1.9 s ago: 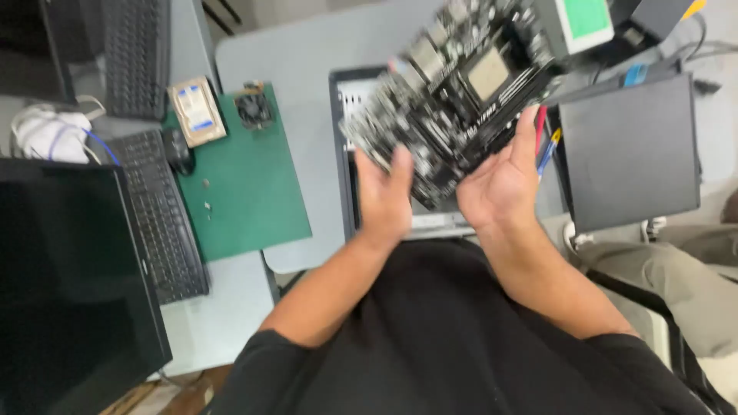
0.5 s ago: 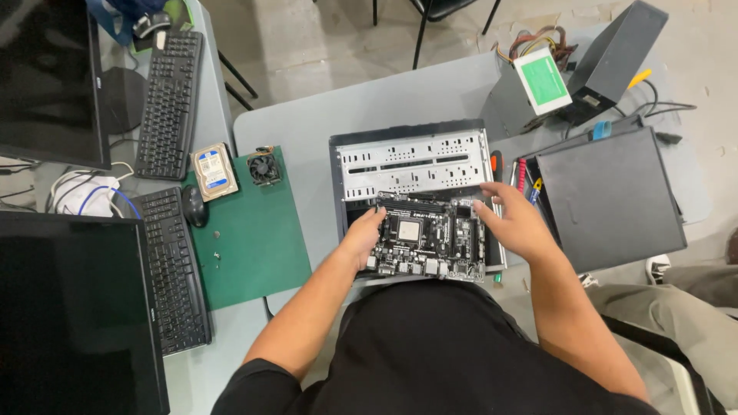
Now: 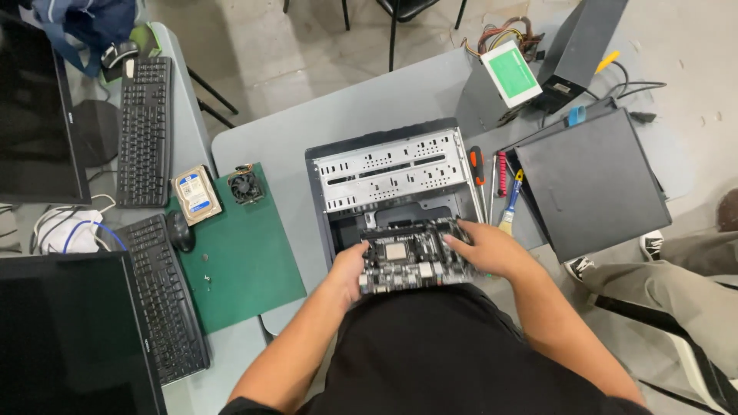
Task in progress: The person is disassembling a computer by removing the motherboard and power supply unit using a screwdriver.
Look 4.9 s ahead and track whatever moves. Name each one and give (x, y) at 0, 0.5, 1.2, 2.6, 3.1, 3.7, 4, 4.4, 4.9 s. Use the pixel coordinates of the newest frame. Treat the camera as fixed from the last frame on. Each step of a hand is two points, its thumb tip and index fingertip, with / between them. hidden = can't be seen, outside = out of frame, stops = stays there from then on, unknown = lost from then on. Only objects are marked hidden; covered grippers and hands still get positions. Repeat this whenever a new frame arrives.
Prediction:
black motherboard: (415, 257) (401, 237) (415, 235) (410, 238) (409, 241) stops
left hand: (373, 235)/(366, 248) (361, 218)/(353, 222) (381, 217)/(372, 227) (381, 242)/(372, 242) (376, 246)/(373, 254) (370, 268)/(367, 247) (367, 275)/(375, 266) (373, 276)/(375, 285) (373, 278)/(374, 285)
right hand: (445, 236)/(459, 224) (425, 217)/(443, 212) (432, 222)/(455, 214) (422, 239)/(451, 224) (427, 240)/(447, 228) stops

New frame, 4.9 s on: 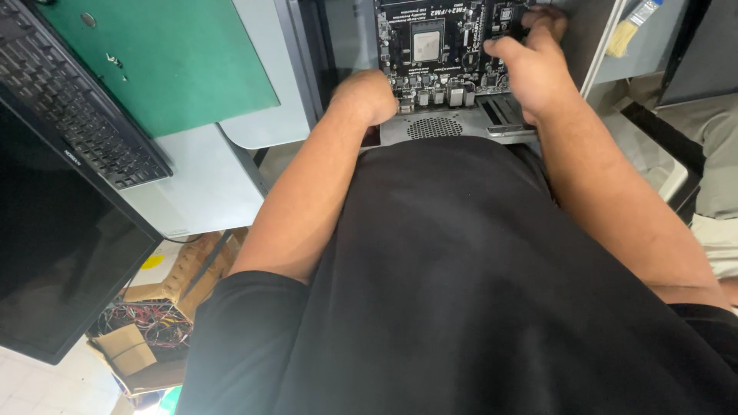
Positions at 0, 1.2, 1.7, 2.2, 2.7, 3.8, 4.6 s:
left hand: (380, 106)/(380, 113) (390, 31)/(382, 48) (398, 37)/(385, 28) (398, 39)/(379, 23) (394, 71)/(398, 49) (411, 60)/(400, 53) (401, 46)/(394, 38)
right hand: (491, 40)/(519, 23) (505, 36)/outside (496, 43)/(523, 19) (491, 50)/(530, 29) (472, 74)/(523, 46) (449, 52)/outside (443, 52)/outside

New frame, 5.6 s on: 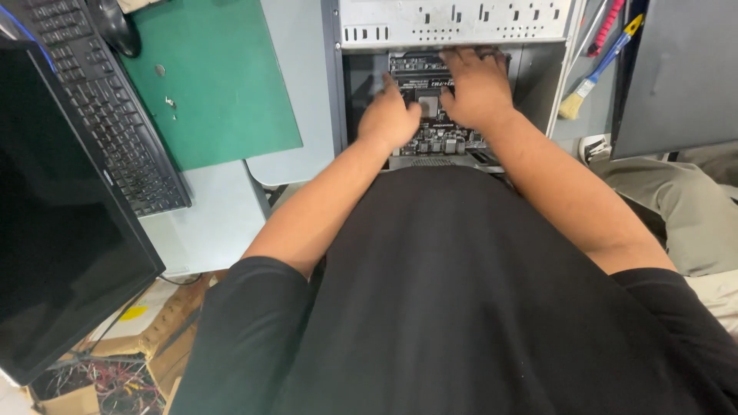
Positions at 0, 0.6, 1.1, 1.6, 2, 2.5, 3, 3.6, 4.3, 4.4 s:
black motherboard: (444, 104) (444, 103) (437, 105) (419, 110) (411, 114) (406, 115) (409, 115) (430, 108) (452, 105) (452, 105)
left hand: (416, 103)/(384, 70) (428, 123)/(399, 94) (217, 125)/(220, 119) (178, 122)/(170, 114) (173, 111)/(174, 107) (201, 127)/(194, 121) (158, 119)/(157, 110) (160, 110)/(159, 110) (230, 89)/(226, 79) (257, 89)/(259, 86)
right hand: (443, 92)/(444, 51) (440, 96)/(441, 50) (435, 105)/(436, 57) (408, 111)/(421, 60) (398, 113)/(415, 65) (392, 115)/(408, 66) (395, 112)/(411, 64) (415, 106)/(433, 58) (480, 89)/(472, 75) (552, 76)/(530, 88)

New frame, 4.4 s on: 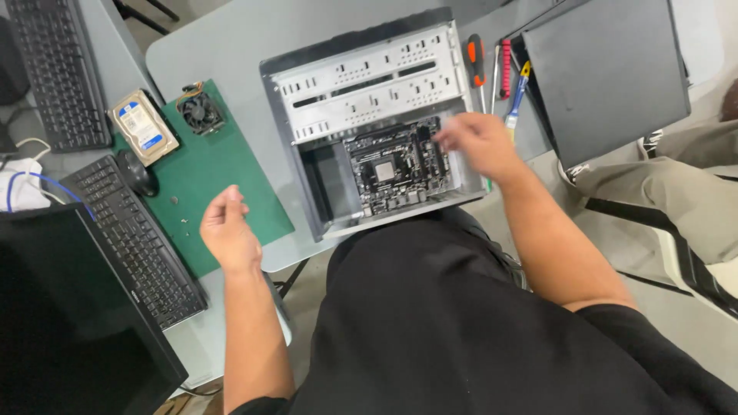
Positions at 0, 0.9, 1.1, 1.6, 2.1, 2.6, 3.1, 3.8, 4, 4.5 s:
orange and black screwdriver: (479, 81) (481, 71) (480, 72) (574, 109) (497, 158) (478, 168) (417, 183) (366, 162) (360, 160) (351, 158)
small metal screw: hidden hidden hidden hidden (383, 160) (376, 163) (362, 153) hidden hidden hidden
left hand: (235, 193)/(236, 191) (378, 177)/(375, 177) (384, 180)/(382, 191) (369, 162)/(369, 164) (374, 161)/(377, 160) (374, 166)/(376, 166) (356, 153)/(362, 149) stops
right hand: (448, 124)/(438, 137) (475, 73)/(494, 67) (473, 77)/(487, 71) (593, 100)/(611, 88) (524, 155)/(571, 134) (510, 165)/(550, 149) (445, 193)/(453, 175) (387, 170)/(389, 154) (380, 166)/(382, 150) (369, 162)/(372, 147)

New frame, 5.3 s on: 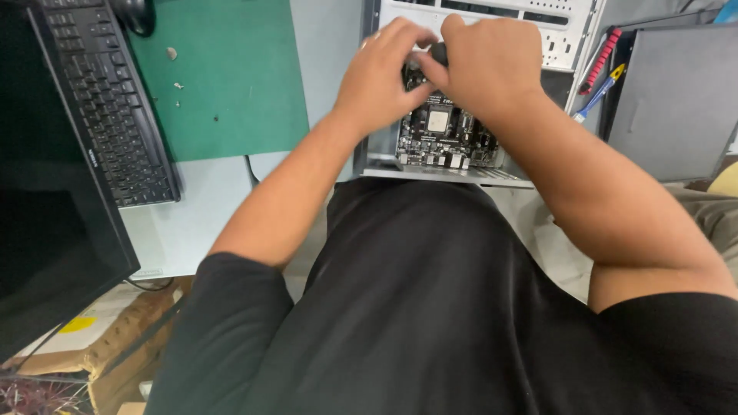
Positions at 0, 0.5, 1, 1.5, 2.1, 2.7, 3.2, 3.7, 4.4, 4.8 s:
orange and black screwdriver: (434, 58) (428, 72) (420, 84) (424, 85) (426, 80) stops
left hand: (427, 82)/(431, 49) (426, 89)/(441, 41) (412, 89)/(449, 66) (411, 81)/(448, 75) (416, 94)/(448, 73) (414, 88)/(424, 94) (407, 92)/(452, 50) (431, 112)/(443, 70) (441, 99)/(443, 66) (432, 91)/(434, 69)
right hand: (420, 55)/(463, 46) (427, 81)/(448, 46) (432, 101)/(439, 83) (440, 100)/(448, 80) (438, 95)/(466, 70) (437, 97)/(463, 87) (426, 95)/(447, 81) (435, 97)/(450, 86) (444, 77)/(458, 65) (445, 96)/(457, 80)

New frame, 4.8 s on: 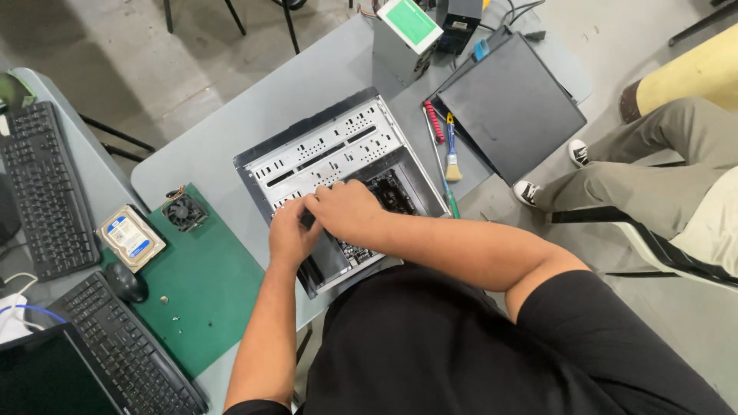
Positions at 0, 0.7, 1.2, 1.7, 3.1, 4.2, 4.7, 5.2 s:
orange and black screwdriver: (308, 216) (305, 220) (305, 216) (305, 212) (310, 220) (496, 180) (443, 183) (425, 163)
left hand: (323, 218)/(315, 205) (317, 218)/(312, 199) (317, 214)/(313, 203) (316, 213)/(311, 203) (317, 223)/(313, 207) (348, 212)/(317, 210) (342, 203)/(334, 216) (335, 234)/(322, 217)
right hand: (323, 217)/(323, 204) (306, 211)/(323, 201) (312, 212)/(318, 196) (318, 211)/(324, 200) (317, 223)/(314, 203) (471, 208)/(470, 199) (427, 187)/(435, 182) (406, 153)/(416, 154)

